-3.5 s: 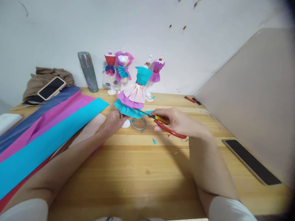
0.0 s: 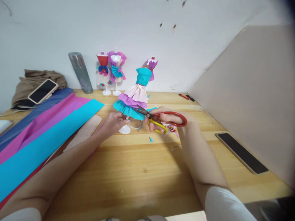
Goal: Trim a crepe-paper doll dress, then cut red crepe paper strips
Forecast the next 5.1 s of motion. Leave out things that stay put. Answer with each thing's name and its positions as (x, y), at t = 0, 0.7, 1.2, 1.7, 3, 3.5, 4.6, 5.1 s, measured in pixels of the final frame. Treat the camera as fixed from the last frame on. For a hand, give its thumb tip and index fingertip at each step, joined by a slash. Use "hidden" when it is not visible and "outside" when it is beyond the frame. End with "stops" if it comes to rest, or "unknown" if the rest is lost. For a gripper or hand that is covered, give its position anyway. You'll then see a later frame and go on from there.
mini mannequin in teal, pink and purple tiered paper dress: (137, 94) (135, 93) (134, 92) (136, 94) (137, 96) (137, 96) (136, 96) (131, 93)
scissors with red and yellow handles: (154, 117) (155, 118) (156, 117) (154, 118) (153, 118) (152, 118) (149, 119) (148, 129)
right hand: (161, 117)/(146, 124) (162, 118)/(149, 126) (163, 114)/(150, 124) (159, 115)/(148, 126) (155, 117)/(149, 126) (153, 121)/(149, 127) (149, 117)/(146, 127) (148, 138)/(143, 138)

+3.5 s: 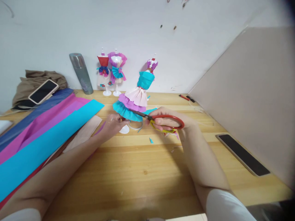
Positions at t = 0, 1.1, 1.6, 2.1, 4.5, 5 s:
mini mannequin in teal, pink and purple tiered paper dress: (137, 96) (137, 97) (131, 93) (127, 91) hidden hidden
scissors with red and yellow handles: (153, 118) (149, 120) (148, 130) (147, 120) (166, 109) (168, 109)
right hand: (153, 122)/(149, 128) (149, 118)/(146, 128) (148, 140)/(144, 139) (141, 129)/(144, 128) (165, 110)/(165, 109) (162, 111)/(165, 114)

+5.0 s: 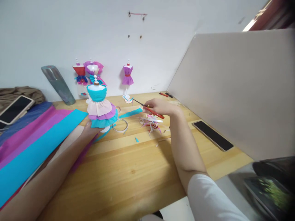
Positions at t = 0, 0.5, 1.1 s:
scissors with red and yellow handles: (147, 109) (151, 112) (158, 108)
right hand: (142, 111)/(146, 113) (144, 118)/(152, 118) (150, 116)/(156, 115)

